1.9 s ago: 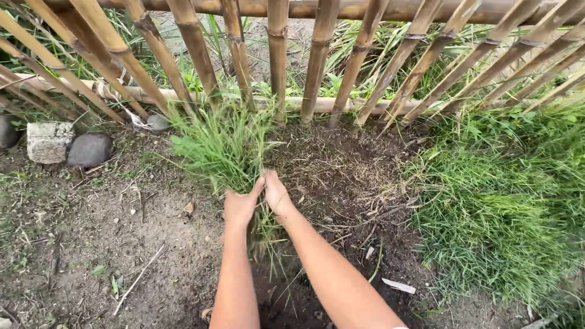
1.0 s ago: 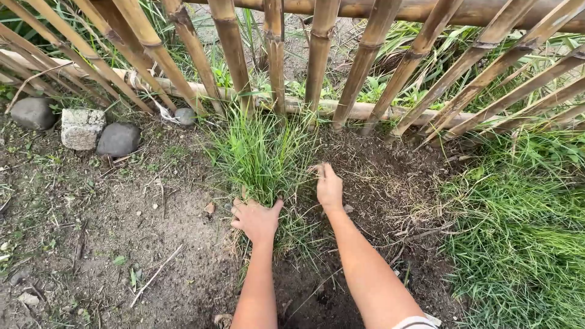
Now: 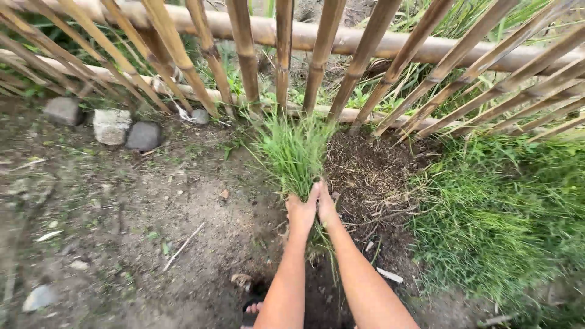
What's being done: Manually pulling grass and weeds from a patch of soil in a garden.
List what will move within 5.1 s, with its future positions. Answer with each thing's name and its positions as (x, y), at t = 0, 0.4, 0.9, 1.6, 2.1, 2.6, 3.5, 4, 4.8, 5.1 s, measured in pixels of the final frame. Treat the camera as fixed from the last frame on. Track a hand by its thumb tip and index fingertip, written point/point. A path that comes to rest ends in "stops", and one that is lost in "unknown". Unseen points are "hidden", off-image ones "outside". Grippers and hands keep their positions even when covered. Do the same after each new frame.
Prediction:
bundle of long green grass: (296, 163) (269, 151) (180, 139) outside outside outside outside outside stops
left hand: (318, 184)/(291, 194) (279, 197)/(242, 205) (50, 248)/(101, 236) outside outside outside outside outside outside outside
right hand: (323, 183)/(317, 178) (289, 192)/(295, 178) (116, 240)/(180, 188) outside outside outside outside outside outside outside

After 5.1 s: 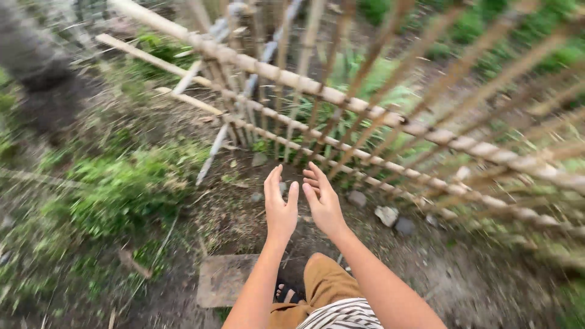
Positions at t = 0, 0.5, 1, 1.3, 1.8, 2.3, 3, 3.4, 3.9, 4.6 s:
left hand: (295, 184)/(280, 167) (471, 260)/(461, 230) outside outside outside outside outside outside outside outside
right hand: (306, 187)/(312, 165) (487, 270)/(507, 249) outside outside outside outside outside outside outside outside

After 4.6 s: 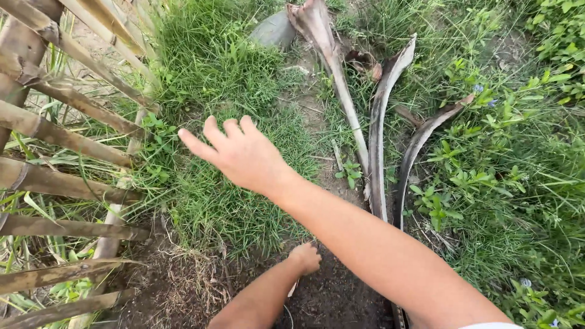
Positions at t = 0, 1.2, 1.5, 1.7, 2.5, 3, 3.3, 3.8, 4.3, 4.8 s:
small grass tuft with roots: hidden hidden hidden hidden hidden hidden (204, 208) (206, 214) (204, 223) (145, 268)
left hand: (312, 269)/(309, 267) (303, 214)/(304, 195) (299, 213)/(300, 193) (292, 207)/(293, 187) (207, 223)/(196, 208) (227, 239)/(192, 221) (217, 230)/(190, 212) (206, 228)/(197, 216) (208, 243)/(212, 232) (148, 271)/(155, 275)
right hand: (220, 151)/(180, 130) (311, 252)/(331, 235) (323, 264)/(337, 255) (319, 272)/(338, 276) (268, 210)/(274, 215) (243, 217)/(245, 209) (224, 219)/(224, 197) (228, 221)/(229, 198) (239, 221)/(229, 199) (222, 233)/(222, 206)

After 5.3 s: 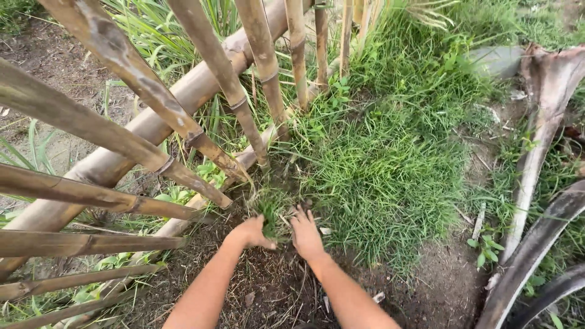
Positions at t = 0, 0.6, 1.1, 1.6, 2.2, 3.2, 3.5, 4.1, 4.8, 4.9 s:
small grass tuft with roots: (271, 210) (279, 200) (279, 196) (279, 190) (279, 190) (279, 190) (279, 190) hidden hidden hidden
grass clump with soil: hidden hidden hidden (337, 180) (326, 176) (330, 184) (324, 189) (286, 203) (279, 200) (279, 200)
left hand: (273, 249)/(261, 219) (292, 243)/(280, 197) (317, 189)/(305, 186) (308, 193)/(301, 180) (412, 236)/(403, 253) (341, 206)/(342, 209) (303, 194)/(302, 193) (270, 197)/(263, 187) (302, 217)/(281, 193) (300, 214)/(280, 192)
right hand: (292, 233)/(292, 218) (303, 217)/(301, 220) (261, 232)/(261, 211) (323, 191)/(345, 161) (324, 188)/(315, 179) (326, 197)/(323, 191) (328, 193)/(331, 206) (291, 196)/(302, 182) (304, 168)/(306, 168) (309, 164)/(309, 166)

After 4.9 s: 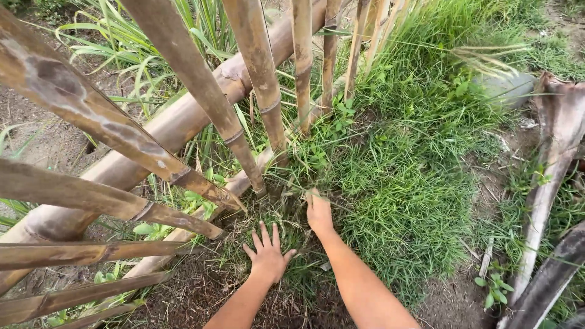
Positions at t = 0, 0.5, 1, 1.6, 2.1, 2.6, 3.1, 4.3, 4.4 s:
grass clump with pale roots: hidden hidden hidden hidden hidden hidden (340, 241) (345, 252) (344, 254)
left hand: (294, 249)/(273, 223) (293, 247)/(272, 222) (292, 245)/(272, 217) (328, 256)/(347, 232) (310, 257)/(313, 253) (268, 236)/(263, 232) (296, 254)/(296, 237) (308, 264)/(313, 243) (325, 272)/(331, 237)
right hand: (305, 193)/(305, 194) (314, 215)/(314, 209) (316, 242)/(314, 242) (341, 253)/(336, 251) (326, 255)/(324, 253) (333, 282)/(366, 251) (321, 262)/(327, 251) (385, 250)/(372, 256) (387, 243)/(374, 249)

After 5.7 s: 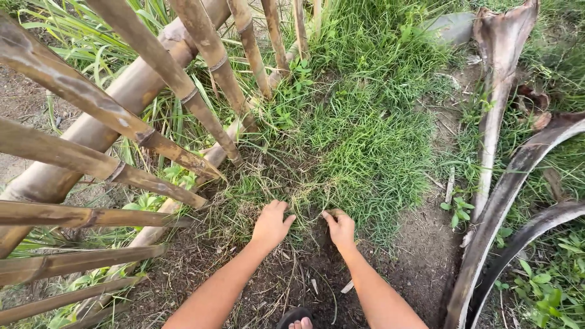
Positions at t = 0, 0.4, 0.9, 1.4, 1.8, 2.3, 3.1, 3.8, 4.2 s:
grass clump with pale roots: (309, 199) (314, 197) (312, 192) (302, 194) (309, 189) (311, 182) (316, 186) (313, 163) (313, 163)
left hand: (295, 217)/(286, 210) (300, 213)/(288, 206) (301, 214)/(296, 205) (284, 209)/(277, 199) (315, 213)/(306, 214) (321, 208)/(316, 208) (330, 213)/(325, 210) (352, 197)/(354, 167) (341, 183)/(333, 163)
right hand: (324, 213)/(326, 212) (318, 223)/(323, 213) (320, 194)/(318, 193) (326, 205)/(321, 189) (339, 235)/(363, 193) (337, 208)/(347, 200) (364, 189)/(356, 196) (364, 195)/(376, 178) (365, 194)/(375, 179)

